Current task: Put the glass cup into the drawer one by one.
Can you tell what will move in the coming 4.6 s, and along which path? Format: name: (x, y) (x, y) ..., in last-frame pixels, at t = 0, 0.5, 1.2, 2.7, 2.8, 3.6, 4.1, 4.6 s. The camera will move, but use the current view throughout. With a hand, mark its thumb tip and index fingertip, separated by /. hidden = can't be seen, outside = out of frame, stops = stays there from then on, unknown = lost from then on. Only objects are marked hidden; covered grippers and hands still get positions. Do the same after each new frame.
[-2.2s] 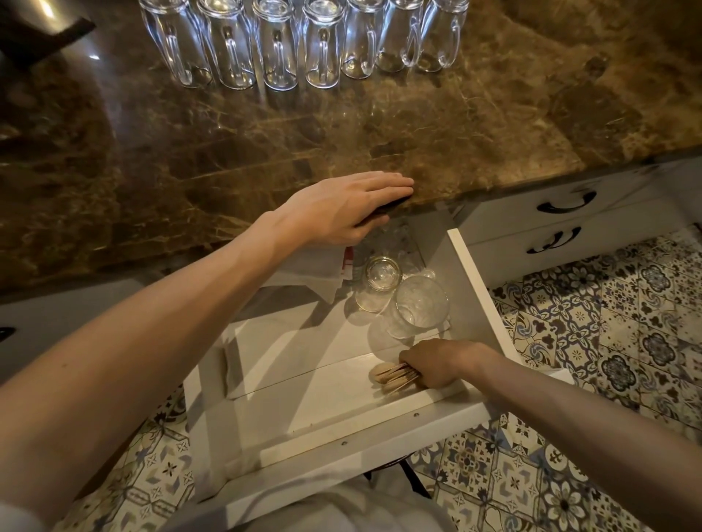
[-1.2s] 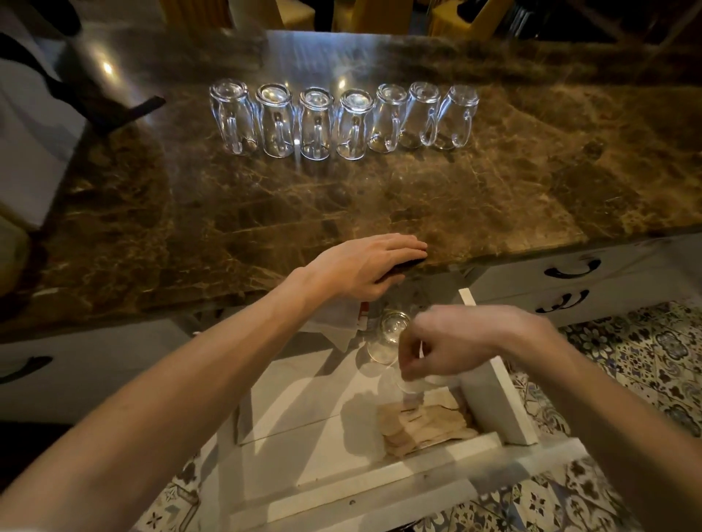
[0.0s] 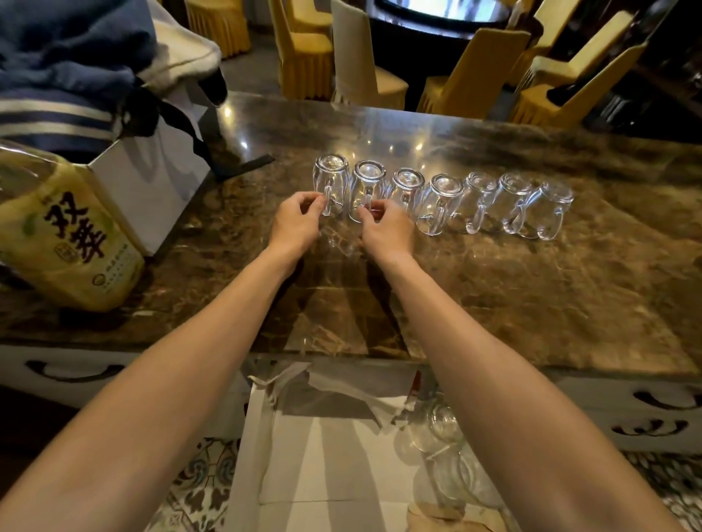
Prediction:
small glass cup with handle: (331, 183) (330, 182) (328, 181) (309, 402) (311, 419) (319, 411) (303, 398) (303, 395)
small glass cup with handle: (366, 190) (366, 189) (366, 195) (370, 395) (370, 411) (358, 411) (340, 406) (340, 405)
left hand: (321, 195)/(322, 191) (332, 194)/(328, 188) (329, 197)/(331, 190) (299, 481)/(307, 449) (304, 490)/(311, 463) (324, 443)/(322, 442) (317, 421)/(315, 419) (310, 424)/(310, 420)
right hand: (359, 205)/(366, 204) (360, 205)/(364, 212) (356, 214)/(359, 224) (361, 462)/(367, 459) (360, 474)/(368, 475) (346, 444)/(352, 454) (333, 439)/(332, 445) (327, 438)/(329, 441)

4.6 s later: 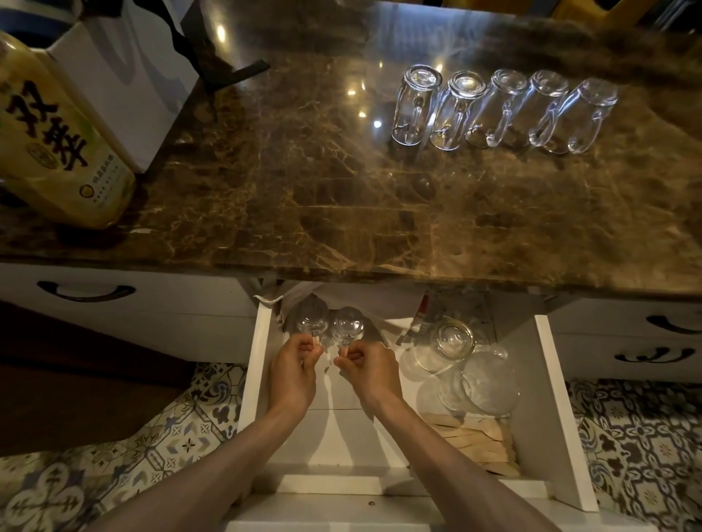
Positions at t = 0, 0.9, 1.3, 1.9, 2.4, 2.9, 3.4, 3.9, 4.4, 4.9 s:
small glass cup with handle: (415, 105) (415, 105) (415, 105) (415, 105) (414, 103) (413, 104) (409, 109) (400, 130) (355, 222) (322, 336)
small glass cup with handle: (456, 111) (456, 111) (456, 111) (456, 111) (460, 107) (459, 109) (457, 115) (458, 137) (424, 233) (380, 348)
left hand: (318, 344)/(318, 341) (351, 347)/(338, 340) (407, 253)/(411, 254) (410, 127)/(402, 115) (420, 120)/(412, 111) (418, 129)/(414, 114) (411, 136)/(407, 118) (396, 170)/(394, 148) (350, 278)/(354, 253) (319, 389)/(320, 367)
right hand: (334, 356)/(336, 360) (341, 361)/(352, 360) (401, 271)/(402, 268) (458, 126)/(465, 125) (443, 116)/(452, 120) (439, 126)/(441, 125) (438, 137)/(438, 134) (436, 172)/(436, 162) (406, 282)/(405, 273) (359, 391)/(360, 384)

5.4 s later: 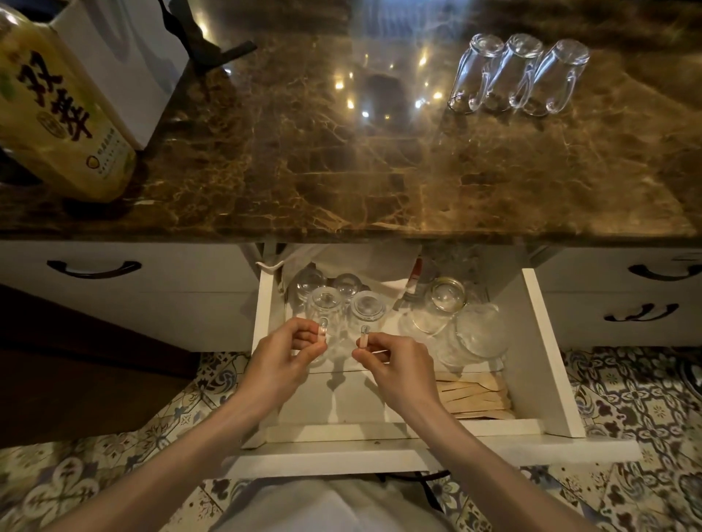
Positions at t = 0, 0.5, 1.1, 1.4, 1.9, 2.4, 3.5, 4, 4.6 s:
small glass cup with handle: (325, 309) (332, 318) stops
small glass cup with handle: (366, 314) (374, 307) (381, 300) stops
small glass cup with handle: (475, 73) (475, 73) (475, 73) (475, 73) (475, 73) (475, 73) (473, 71) (468, 72) (420, 86)
small glass cup with handle: (512, 73) (512, 73) (512, 73) (512, 73) (512, 73) (512, 73) (516, 68) (510, 74) (474, 84)
left hand: (327, 341)/(324, 330) (330, 346)/(328, 338) (335, 353)/(331, 348) (337, 354)/(331, 348) (352, 347)/(337, 350) (445, 187)/(444, 192) (499, 75)/(488, 78) (486, 89)/(477, 82) (431, 110)/(423, 99)
right hand: (353, 347)/(353, 347) (362, 337)/(366, 330) (367, 332)/(369, 327) (365, 332)/(368, 328) (370, 326)/(379, 326) (449, 193)/(446, 189) (511, 70)/(504, 89) (504, 77)/(496, 94) (472, 95)/(463, 113)

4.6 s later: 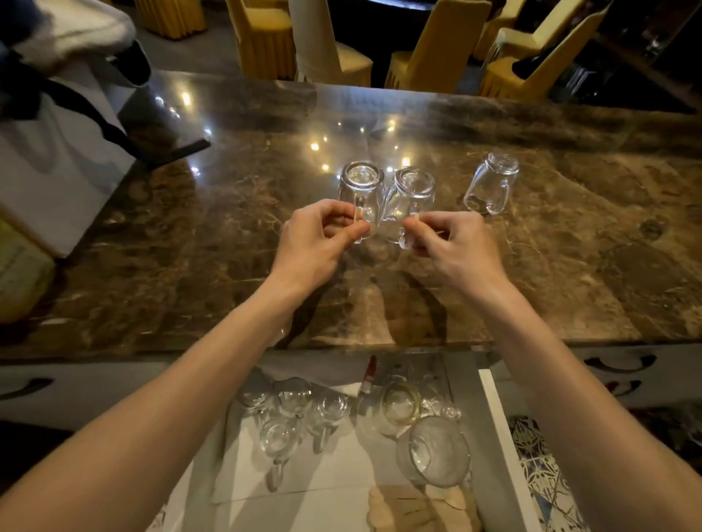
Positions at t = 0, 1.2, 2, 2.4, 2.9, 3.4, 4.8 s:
small glass cup with handle: (360, 197) (297, 437) (319, 454) stops
small glass cup with handle: (407, 204) (343, 457) (359, 427) (359, 425) (355, 438) stops
left hand: (367, 227)/(360, 214) (281, 495)/(280, 482) (305, 504)/(302, 494) (307, 497)/(300, 496) (309, 505)/(298, 501) (332, 458)/(318, 425) (348, 290)/(334, 261)
right hand: (404, 216)/(398, 232) (332, 484)/(328, 501) (345, 452)/(343, 461) (342, 452)/(345, 454) (334, 466)/(340, 487) (351, 437)/(361, 456) (492, 195)/(497, 194)

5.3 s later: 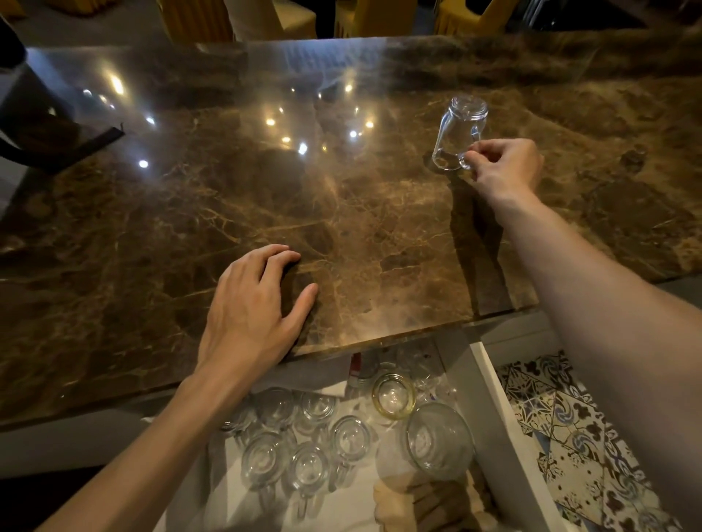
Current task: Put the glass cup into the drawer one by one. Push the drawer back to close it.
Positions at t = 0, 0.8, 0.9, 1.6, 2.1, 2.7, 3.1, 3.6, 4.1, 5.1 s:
small glass cup with handle: (460, 133) (377, 257) (343, 315) outside outside (200, 505) stops
white drawer with black handle: (356, 480) (356, 480) (356, 480) (356, 480) (356, 480) (356, 480) (356, 480) (356, 480) (356, 480) (339, 494)
right hand: (466, 150)/(469, 145) (400, 305)/(400, 293) (380, 355)/(378, 340) outside outside (233, 530)/outside outside/(234, 517) outside outside outside

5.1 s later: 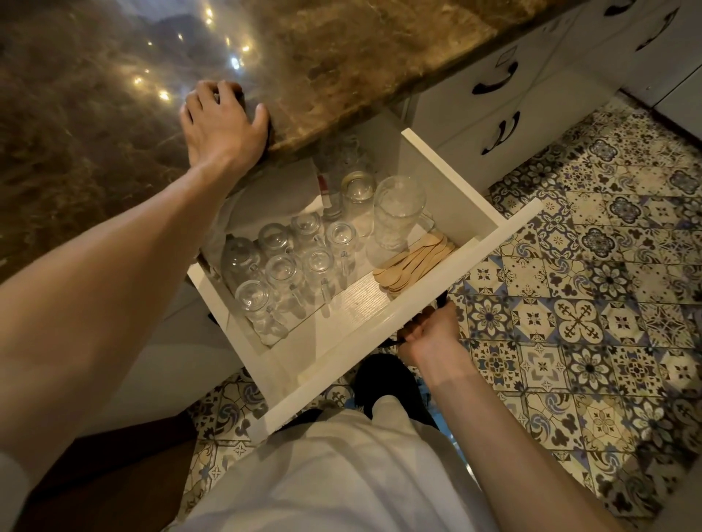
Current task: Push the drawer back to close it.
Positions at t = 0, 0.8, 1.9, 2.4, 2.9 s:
white drawer with black handle: (349, 276) (338, 254) (325, 196) (311, 188) (308, 192)
right hand: (440, 294)/(405, 296) (419, 272)/(391, 272) (321, 231)/(324, 226) (307, 201)/(302, 201) (331, 191)/(318, 182)

